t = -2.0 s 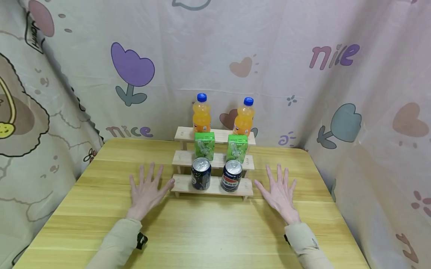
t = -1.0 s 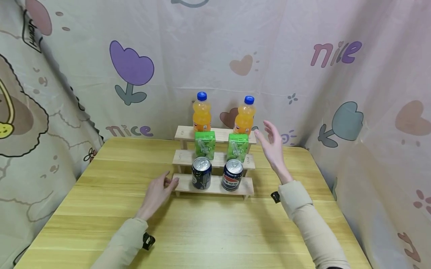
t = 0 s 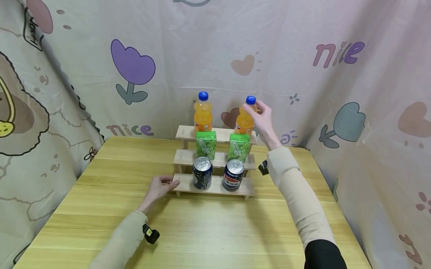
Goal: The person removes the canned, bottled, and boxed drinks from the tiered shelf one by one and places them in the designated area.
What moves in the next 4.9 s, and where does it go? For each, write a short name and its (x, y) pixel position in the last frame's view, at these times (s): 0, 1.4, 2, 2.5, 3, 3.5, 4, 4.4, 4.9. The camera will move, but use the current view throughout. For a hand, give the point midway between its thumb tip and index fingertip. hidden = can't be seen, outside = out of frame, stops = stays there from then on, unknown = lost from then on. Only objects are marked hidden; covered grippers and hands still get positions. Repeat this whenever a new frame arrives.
orange soda bottle with blue cap: (246, 118) (280, 125) (286, 149) (285, 159) (285, 161) (289, 160) stops
right hand: (242, 101) (279, 105) (285, 134) (285, 145) (286, 148) (287, 133) (261, 112) (237, 106) (214, 102)

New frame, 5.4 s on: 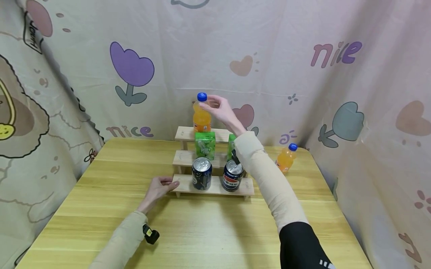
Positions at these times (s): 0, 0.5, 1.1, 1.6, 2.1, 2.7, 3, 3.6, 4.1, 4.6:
orange soda bottle with blue cap: (202, 116) (202, 116) (206, 114) (231, 107) (260, 113) (270, 129) (268, 139) (264, 153) stops
right hand: (196, 100) (192, 99) (197, 95) (226, 87) (258, 93) (268, 112) (267, 123) (264, 139) (262, 144) (266, 139)

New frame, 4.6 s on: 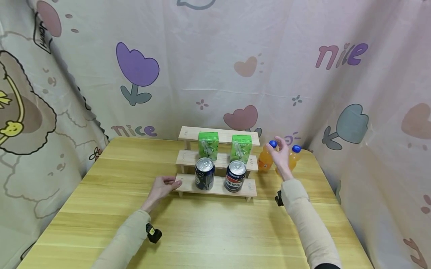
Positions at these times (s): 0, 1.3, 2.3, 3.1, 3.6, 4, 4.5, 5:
green drink carton: (240, 148) (240, 148) (243, 150) (264, 158) (285, 165) (294, 172) (293, 175) (292, 176)
right hand: (269, 140) (241, 140) (244, 142) (270, 153) (293, 161) (301, 167) (298, 170) (296, 171)

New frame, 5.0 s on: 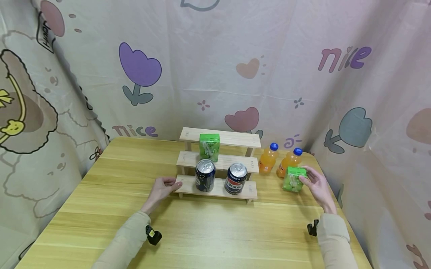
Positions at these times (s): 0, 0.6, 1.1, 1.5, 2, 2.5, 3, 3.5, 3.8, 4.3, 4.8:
right hand: (297, 174) (303, 173) (305, 171) (308, 163) (294, 149) (263, 138) (233, 135) (213, 136) (209, 137) stops

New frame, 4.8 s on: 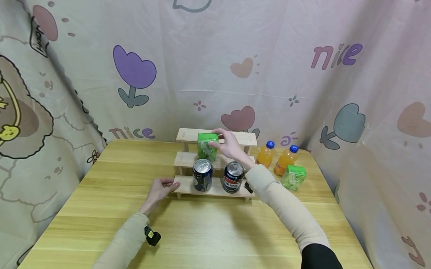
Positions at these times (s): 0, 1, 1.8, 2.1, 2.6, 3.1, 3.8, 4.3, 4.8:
green drink carton: (207, 146) (253, 147) (273, 157) (270, 166) (267, 171) stops
right hand: (205, 138) (257, 144) (277, 155) (273, 162) (269, 166) (267, 167) (269, 164) (253, 165) (233, 171)

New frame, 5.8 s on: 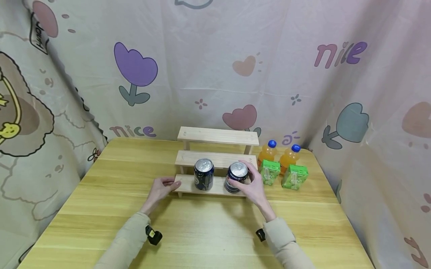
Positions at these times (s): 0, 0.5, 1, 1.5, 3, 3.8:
dark Pepsi can: (236, 177) (248, 180) (269, 181) (291, 185) (297, 190) (301, 189)
right hand: (230, 172) (243, 175) (267, 176) (289, 179) (298, 184) (269, 166)

